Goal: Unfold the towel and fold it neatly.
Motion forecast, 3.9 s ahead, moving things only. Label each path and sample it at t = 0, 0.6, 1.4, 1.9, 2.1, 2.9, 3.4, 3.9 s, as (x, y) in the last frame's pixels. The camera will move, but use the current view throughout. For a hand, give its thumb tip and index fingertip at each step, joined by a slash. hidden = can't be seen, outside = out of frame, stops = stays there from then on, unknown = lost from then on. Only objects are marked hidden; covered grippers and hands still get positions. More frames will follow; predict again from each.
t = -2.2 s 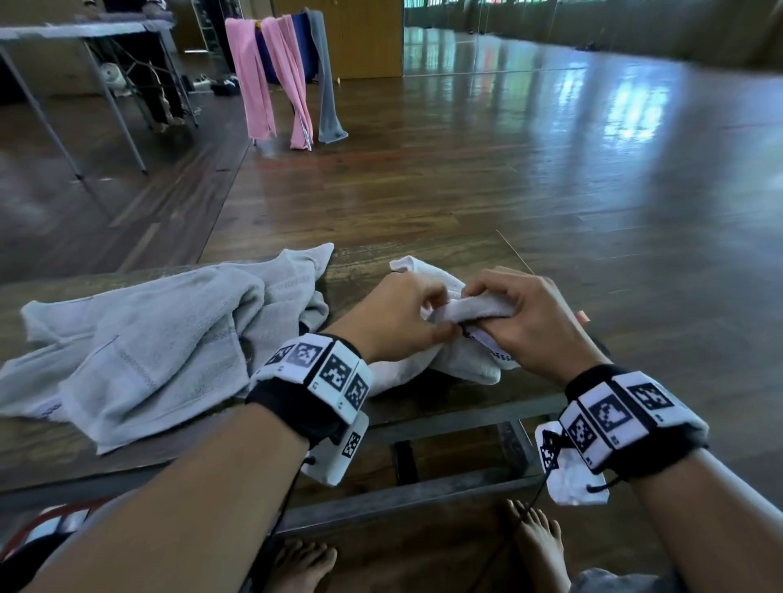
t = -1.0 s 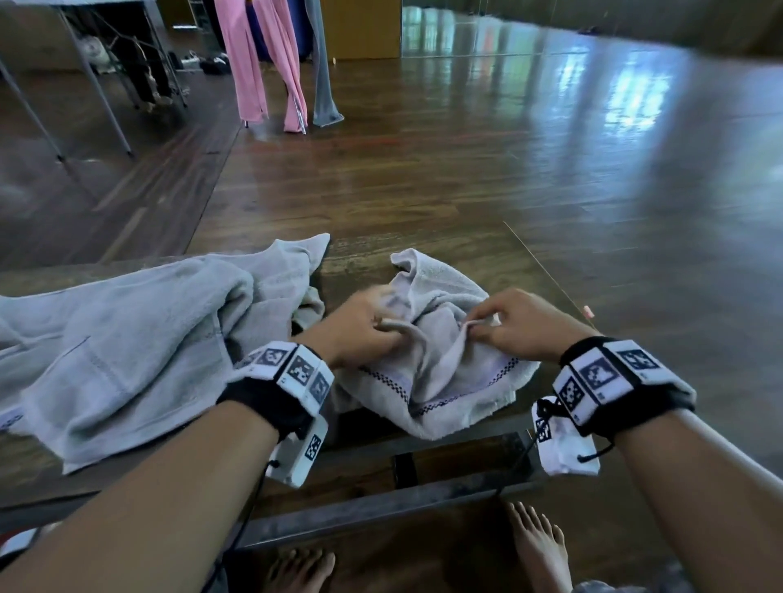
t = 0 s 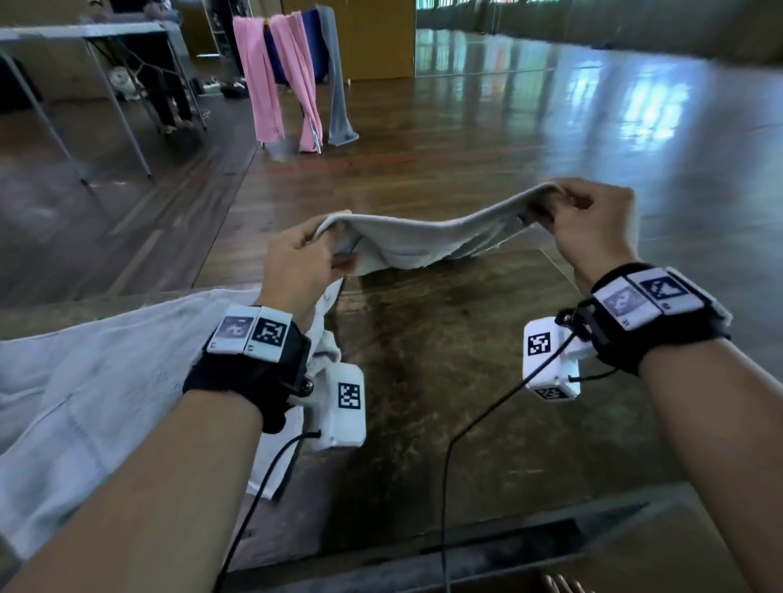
light grey towel with checkered stripe: (434, 241) (461, 224) (481, 345) (484, 440) (476, 437) (467, 420) (471, 423) (474, 423)
left hand: (341, 228)/(356, 214) (368, 229)/(377, 241) (356, 369)/(323, 386) (359, 405)/(328, 442) (365, 420)/(327, 450) (373, 388)/(352, 411) (384, 354)/(366, 382) (388, 362)/(375, 380)
right hand: (539, 194)/(530, 181) (584, 177)/(586, 157) (640, 371)/(645, 395) (626, 405)/(643, 437) (581, 430)/(600, 461) (557, 379)/(567, 399) (540, 338)/(550, 359) (531, 335)/(527, 352)

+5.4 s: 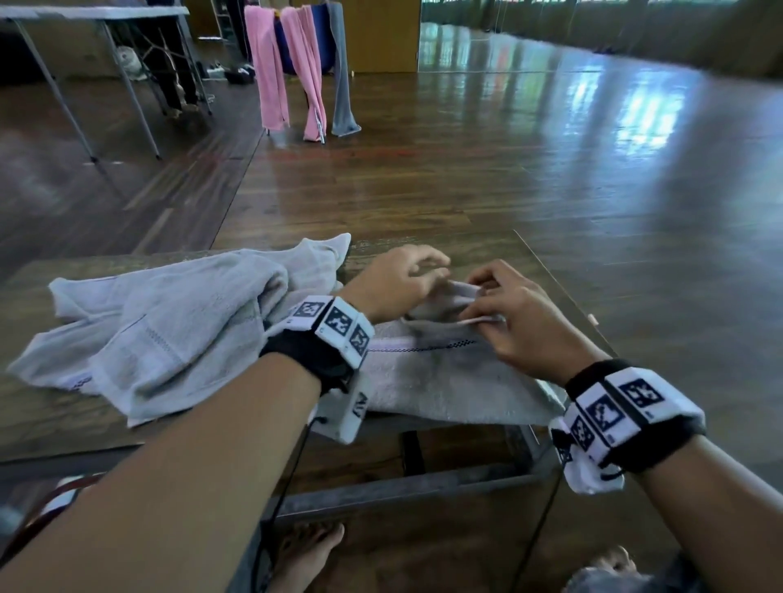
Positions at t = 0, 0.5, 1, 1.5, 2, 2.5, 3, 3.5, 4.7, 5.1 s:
light grey towel with checkered stripe: (440, 364) (469, 353) (484, 356) (480, 359) (480, 362) (479, 361) (481, 337) (468, 341) (460, 301) (465, 371)
left hand: (445, 275)/(449, 267) (473, 263)/(470, 264) (508, 272)/(500, 283) (504, 282)/(504, 286) (500, 289)/(500, 294) (499, 292)/(482, 290) (438, 291)/(409, 297) (377, 295)/(372, 289) (362, 322)/(349, 316) (368, 351)/(358, 357)
right hand: (477, 327)/(461, 327) (488, 300)/(474, 296) (501, 290)/(515, 281) (503, 287)/(517, 276) (502, 289)/(500, 282) (500, 279)/(501, 275) (584, 258)/(586, 257) (572, 271)/(575, 273) (574, 310)/(573, 316) (574, 353)/(576, 361)

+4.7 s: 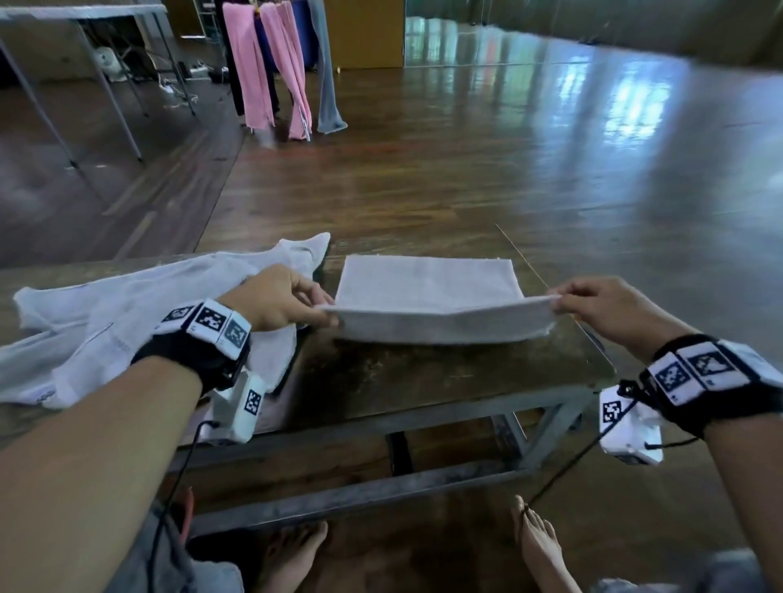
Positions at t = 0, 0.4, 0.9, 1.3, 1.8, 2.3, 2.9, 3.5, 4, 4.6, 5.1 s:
light grey towel with checkered stripe: (434, 300) (441, 372) (436, 354) (436, 336) (441, 302) (442, 312) (438, 316) (437, 350) stops
left hand: (333, 325)/(321, 319) (340, 354)/(330, 361) (347, 316)/(339, 319) (346, 295)/(340, 296) (338, 324)/(345, 311) (356, 320)/(335, 318) (341, 339)/(329, 327) (405, 343)/(387, 347) (432, 377)/(420, 319) (405, 396)/(389, 316) (403, 398)/(382, 316)
right hand: (551, 305)/(549, 312) (552, 349)/(554, 357) (515, 312)/(519, 316) (521, 288)/(521, 290) (556, 323)/(545, 312) (534, 325)/(551, 342) (536, 340)/(548, 332) (467, 332)/(484, 347) (425, 386)/(424, 324) (448, 369)/(460, 315) (464, 357)/(493, 306)

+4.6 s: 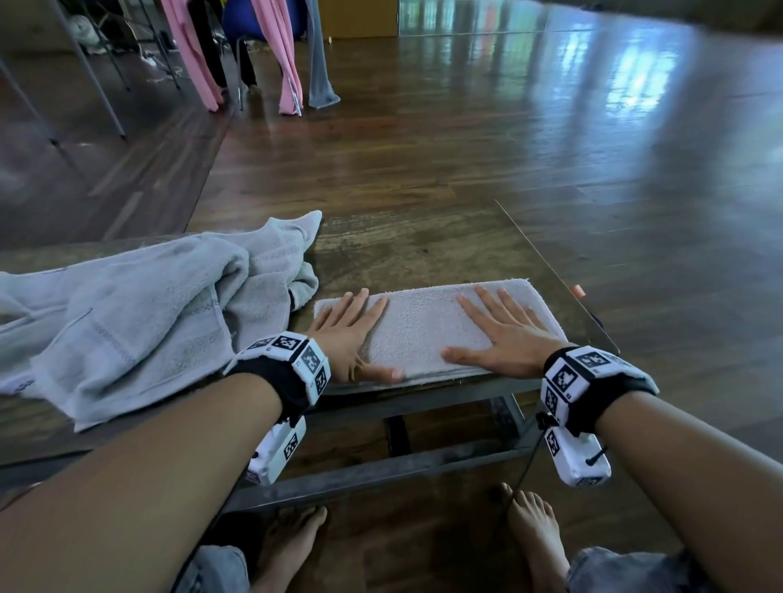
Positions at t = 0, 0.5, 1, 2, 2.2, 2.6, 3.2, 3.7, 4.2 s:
light grey towel with checkered stripe: (431, 331) (434, 331) (427, 333) (426, 312) (425, 311) (429, 279) (421, 321) (431, 312) (426, 315)
left hand: (402, 379)/(384, 297) (399, 381)/(378, 296) (409, 364)/(376, 299) (352, 339)/(394, 328) (352, 341)/(386, 333) (381, 271)/(380, 282) (387, 301)/(376, 308) (388, 289)/(389, 266) (387, 289)/(404, 283)
right hand: (446, 351)/(459, 294) (463, 338)/(493, 285) (436, 358)/(446, 325) (474, 368)/(446, 311) (469, 406)/(434, 321) (447, 319)/(446, 317) (458, 290)/(466, 315) (473, 282)/(478, 298) (457, 297)/(456, 271)

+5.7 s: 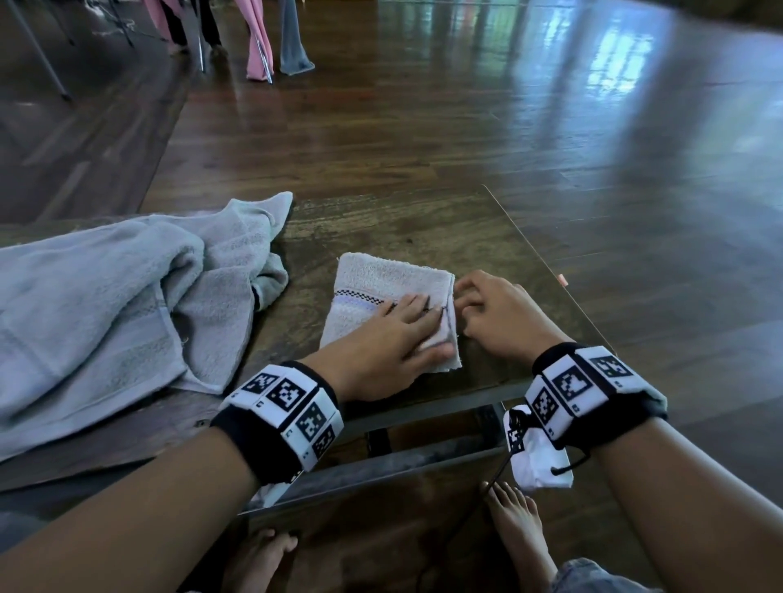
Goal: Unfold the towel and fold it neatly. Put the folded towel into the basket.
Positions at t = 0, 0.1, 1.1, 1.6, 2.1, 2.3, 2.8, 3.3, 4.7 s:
light grey towel with checkered stripe: (389, 309) (390, 307) (399, 307) (407, 307) (408, 307) (400, 309) (399, 313) (385, 326) outside
left hand: (448, 351)/(442, 308) (455, 354)/(436, 297) (457, 330)/(474, 318) (455, 315)/(467, 300) (434, 336)/(431, 291) (427, 334)/(410, 280) (429, 341)/(379, 273) (372, 311)/(352, 305) outside
right hand: (469, 310)/(453, 295) (463, 302)/(452, 288) (450, 295)/(448, 306) (457, 294)/(461, 295) (449, 292)/(448, 268) (412, 307)/(401, 278) (415, 307)/(429, 272) (418, 294)/(423, 284) outside

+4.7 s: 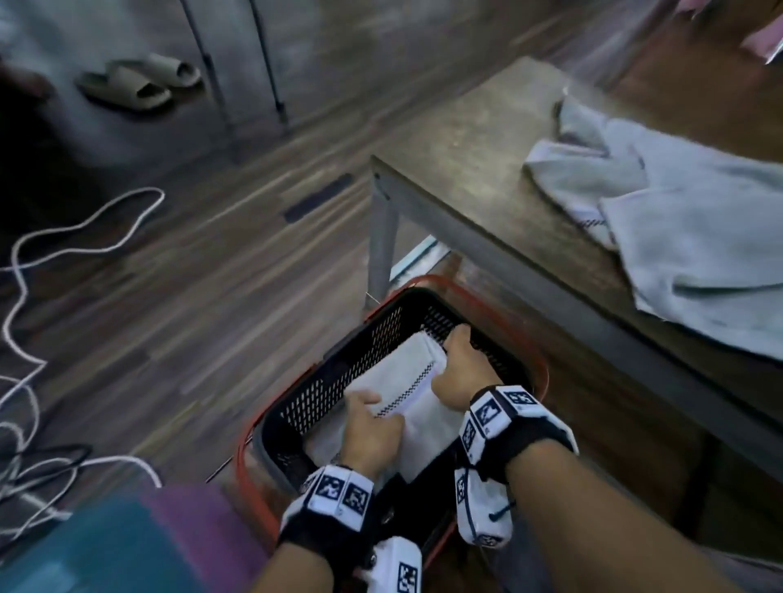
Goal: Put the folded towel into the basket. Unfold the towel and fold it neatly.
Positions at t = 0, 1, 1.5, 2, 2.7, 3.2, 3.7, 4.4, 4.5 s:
light grey towel with checkered stripe: (398, 397) (408, 392) (449, 405) hidden hidden hidden hidden hidden hidden
light grey towel with checkered stripe: (707, 257) (707, 257) (707, 257) (737, 260) outside outside outside outside outside
left hand: (393, 419)/(371, 398) (418, 415)/(420, 413) (447, 350)/(449, 366) (692, 301)/(675, 284) unknown
right hand: (441, 373)/(455, 332) (452, 404)/(448, 396) (458, 322)/(467, 342) outside unknown

